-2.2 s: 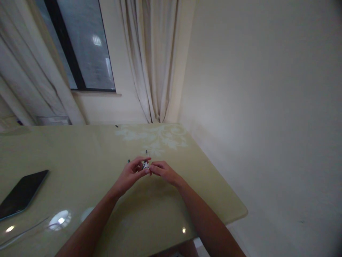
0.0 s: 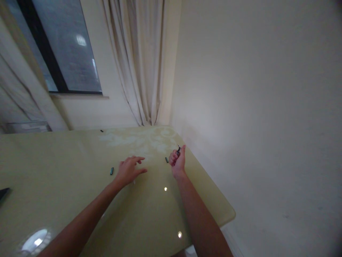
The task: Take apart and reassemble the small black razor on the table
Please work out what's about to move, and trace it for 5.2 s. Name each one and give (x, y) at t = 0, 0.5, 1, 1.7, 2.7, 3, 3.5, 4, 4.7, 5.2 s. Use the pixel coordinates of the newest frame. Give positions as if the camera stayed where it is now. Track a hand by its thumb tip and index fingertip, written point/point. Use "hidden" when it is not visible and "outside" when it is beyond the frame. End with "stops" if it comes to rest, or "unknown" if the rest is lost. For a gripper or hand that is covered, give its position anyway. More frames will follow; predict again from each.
black and silver razor handle: (178, 153) (165, 158) (149, 168) (148, 177) (144, 172) stops
razor blade cartridge: (112, 171) (113, 169) (130, 173) (130, 178) (124, 171) (126, 171) (126, 172) (126, 173) (127, 170) (129, 170)
left hand: (145, 168)/(144, 159) (115, 171)/(115, 167) (136, 177)/(137, 166) (135, 174)/(138, 180) (130, 177)/(133, 163) (131, 177)/(132, 162) (132, 178)/(133, 163) (132, 178)/(133, 165) (133, 174)/(134, 165) (131, 173)/(133, 164)
right hand: (184, 144)/(178, 157) (168, 147)/(165, 163) (134, 174)/(133, 175) (136, 181)/(135, 174) (137, 174)/(135, 171) (137, 174)/(134, 170) (136, 175)/(133, 172) (136, 175)/(133, 173) (137, 172)/(135, 170) (136, 173)/(135, 171)

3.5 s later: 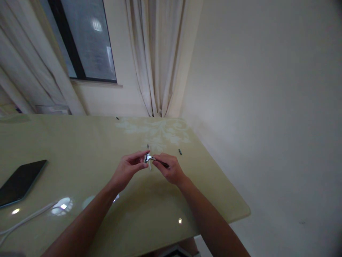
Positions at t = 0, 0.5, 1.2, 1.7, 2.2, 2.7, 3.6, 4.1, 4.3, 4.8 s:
black and silver razor handle: (159, 161) (159, 162) (160, 160) (159, 160) (161, 156) (189, 147) (187, 149) (188, 152) stops
razor blade cartridge: (180, 152) (180, 152) (180, 152) (180, 152) (180, 152) (180, 152) (180, 152) (180, 152) (180, 152) (159, 158)
razor blade cartridge: (146, 158) (145, 159) (146, 157) (147, 157) (150, 151) (185, 143) (184, 146) stops
white toothbrush: (150, 160) (150, 160) (150, 160) (150, 160) (150, 160) (150, 160) (149, 158) (186, 143) (199, 143) (177, 146)
left hand: (148, 164)/(148, 151) (148, 165)/(149, 153) (149, 161)/(149, 153) (147, 161)/(148, 152) (145, 156)/(147, 151) (150, 160)/(144, 167) (146, 160)/(143, 166) (176, 151)/(176, 153) (178, 155)/(175, 149) (158, 160)/(157, 155)
right hand: (153, 163)/(149, 159) (152, 163)/(149, 161) (153, 160)/(150, 158) (152, 160)/(150, 159) (156, 154)/(153, 154) (187, 146)/(186, 148) (185, 148)/(185, 150) (179, 140)/(177, 148) (192, 137)/(189, 146) (165, 149)/(164, 155)

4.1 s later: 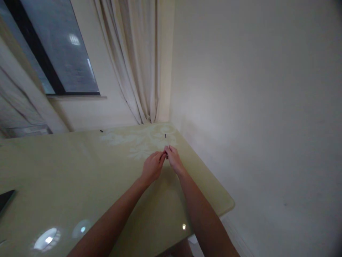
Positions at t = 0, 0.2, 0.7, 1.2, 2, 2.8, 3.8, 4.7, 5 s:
razor blade cartridge: (167, 156) (167, 156) (145, 165) (135, 170) (136, 170) (130, 166) (137, 172) (134, 172) (130, 167)
white toothbrush: (166, 147) (180, 145) (157, 152) (141, 163) (139, 165) (133, 164) (140, 162) (137, 163) (142, 159)
left hand: (164, 156)/(164, 158) (167, 159)/(164, 153) (146, 168)/(145, 163) (139, 173)/(138, 164) (140, 172)/(138, 163) (134, 169)/(132, 161) (139, 171)/(141, 173) (139, 174)/(145, 164) (133, 171)/(137, 166)
right hand: (165, 145)/(165, 153) (178, 140)/(176, 148) (152, 156)/(152, 161) (138, 167)/(140, 171) (139, 166)/(138, 171) (141, 162)/(138, 167) (141, 168)/(144, 169) (138, 170)/(138, 169) (146, 158)/(141, 165)

